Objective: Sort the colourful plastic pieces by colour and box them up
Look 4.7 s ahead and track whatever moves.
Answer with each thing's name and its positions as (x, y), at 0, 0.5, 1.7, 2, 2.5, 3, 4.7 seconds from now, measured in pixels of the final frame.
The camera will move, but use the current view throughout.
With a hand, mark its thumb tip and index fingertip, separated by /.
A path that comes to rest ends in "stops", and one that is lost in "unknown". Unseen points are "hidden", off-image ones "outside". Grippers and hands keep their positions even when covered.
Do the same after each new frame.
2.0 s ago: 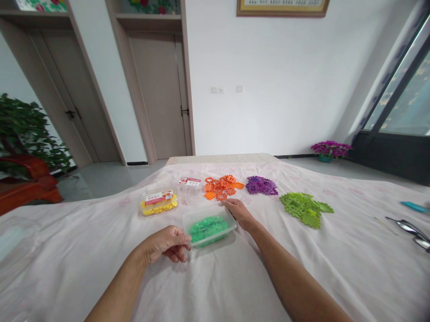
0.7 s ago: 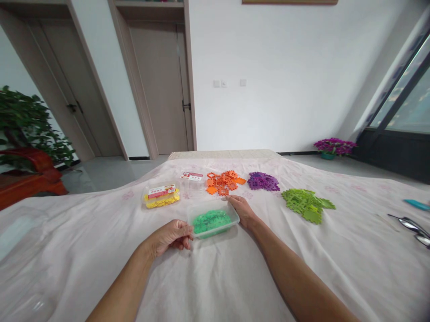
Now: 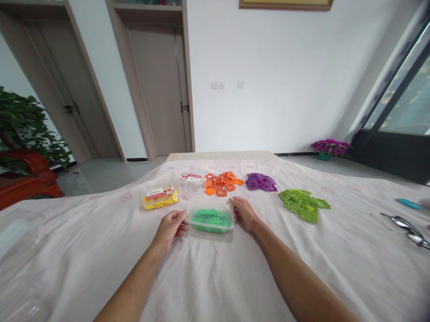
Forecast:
plain clear lid: (210, 216) (211, 214) (208, 205) (207, 200) (202, 201) (203, 199) (211, 213)
left hand: (189, 211)/(185, 219) (188, 212)/(187, 216) (186, 207)/(185, 207) (188, 205)/(186, 205) (178, 202)/(178, 202) (176, 202)/(177, 197) (185, 219)/(193, 213)
right hand: (229, 201)/(230, 206) (229, 200)/(229, 204) (227, 197)/(227, 198) (230, 188)/(231, 192) (229, 194)/(231, 192) (227, 195)/(226, 187) (230, 201)/(227, 197)

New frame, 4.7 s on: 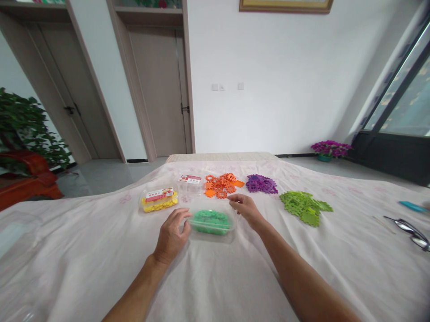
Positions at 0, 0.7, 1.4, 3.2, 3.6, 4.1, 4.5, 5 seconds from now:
clear box of green pieces: (212, 224) (212, 224) (211, 224) (153, 228) (124, 226) stops
plain clear lid: (212, 216) (211, 217) (211, 218) (152, 222) (121, 220) stops
labelled box of yellow pieces: (159, 199) (159, 199) (159, 199) (159, 199) (159, 199) (157, 196) (145, 195) (144, 197)
right hand: (230, 203)/(228, 200) (228, 202)/(234, 209) (229, 201)/(235, 212) (227, 207)/(225, 212) stops

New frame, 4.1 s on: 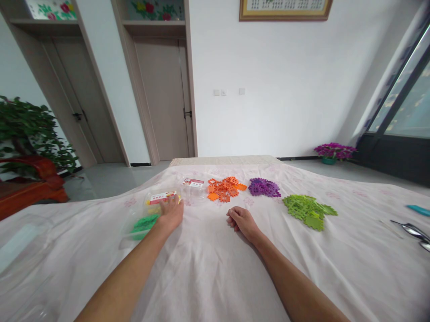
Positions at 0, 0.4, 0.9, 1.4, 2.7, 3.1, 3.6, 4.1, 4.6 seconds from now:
labelled box of yellow pieces: (162, 199) (150, 198) stops
clear box for orange pieces: (194, 191) (194, 191) (194, 191) (194, 191) (194, 191) (194, 191) (196, 192) (187, 209) (198, 222)
left hand: (180, 211)/(183, 203) (163, 211)/(170, 203) (202, 232)/(199, 219) (200, 232)/(198, 220) (196, 236)/(196, 223) (193, 240)/(195, 227) (187, 235)/(190, 224) (182, 227)/(177, 211) (189, 229)/(194, 224)
right hand: (229, 212)/(228, 217) (229, 212)/(227, 217) (229, 213)/(227, 219) (229, 213)/(228, 219) (230, 215)/(229, 221) (230, 215)/(227, 218) (210, 201)/(208, 190) (198, 217)/(196, 214) (209, 209)/(214, 205)

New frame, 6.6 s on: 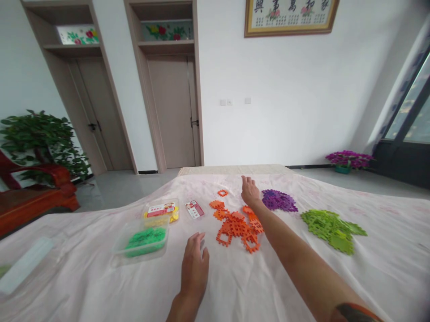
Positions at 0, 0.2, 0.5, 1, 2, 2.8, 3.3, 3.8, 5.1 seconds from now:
clear box for orange pieces: (233, 189) (225, 190) (221, 200) (254, 210) (230, 246) (210, 257) (210, 255) (210, 256) (209, 249)
clear lid with red label: (195, 209) (195, 209) (195, 209) (195, 209) (195, 209) (192, 208) (191, 204) (191, 202) (159, 218)
pile of orange pieces: (238, 225) (238, 225) (238, 227) (248, 240) (276, 250) stops
left hand: (203, 249)/(205, 234) (202, 250)/(204, 234) (201, 247)/(197, 229) (223, 256)/(212, 231) (192, 222)/(197, 220) (195, 220)/(193, 218) (205, 215)/(195, 209) (199, 213)/(195, 211) (158, 235)/(165, 223)
right hand: (248, 190)/(242, 177) (238, 192)/(232, 181) (240, 201)/(226, 191) (272, 211)/(256, 197) (239, 232)/(236, 234) (231, 258)/(223, 250) (231, 258)/(222, 250) (232, 258)/(221, 251) (233, 258)/(226, 241)

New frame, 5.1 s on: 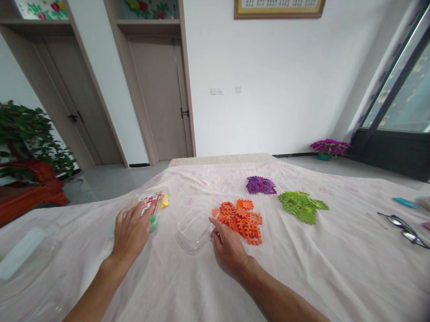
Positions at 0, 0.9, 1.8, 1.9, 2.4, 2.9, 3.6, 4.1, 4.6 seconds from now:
clear box for orange pieces: (195, 227) (199, 215) stops
solid orange square piece: hidden hidden hidden hidden hidden hidden (206, 208) (191, 216) (191, 216)
left hand: (148, 218)/(155, 209) (194, 231)/(187, 206) (194, 226)/(191, 213) stops
right hand: (216, 233)/(210, 220) (232, 217)/(233, 205) (226, 201)/(225, 194) (228, 202)/(229, 194) (230, 205)/(229, 200) (239, 203)/(235, 197) (213, 209)/(210, 206) (213, 210)/(212, 214) (225, 213)/(224, 203)

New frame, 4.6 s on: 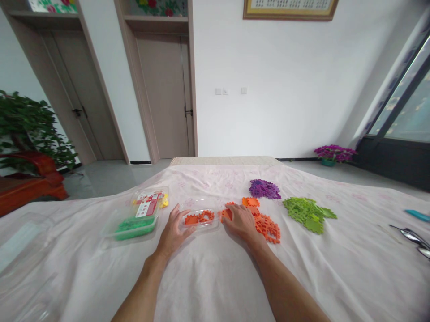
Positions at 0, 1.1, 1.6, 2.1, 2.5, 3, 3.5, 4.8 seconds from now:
orange toothed piece: (227, 214) (214, 206) (208, 216) (208, 216) (208, 216) (208, 216) (208, 216) hidden
solid orange toothed piece: hidden hidden (227, 215) (225, 218) (231, 208) (230, 208) (222, 200) (208, 214)
right hand: (227, 217)/(226, 207) (219, 203)/(217, 196) (234, 210)/(230, 202) (227, 222)/(228, 212) (231, 211)/(235, 204) (232, 213)/(234, 200) (226, 204)/(225, 203) (253, 203)/(249, 210)

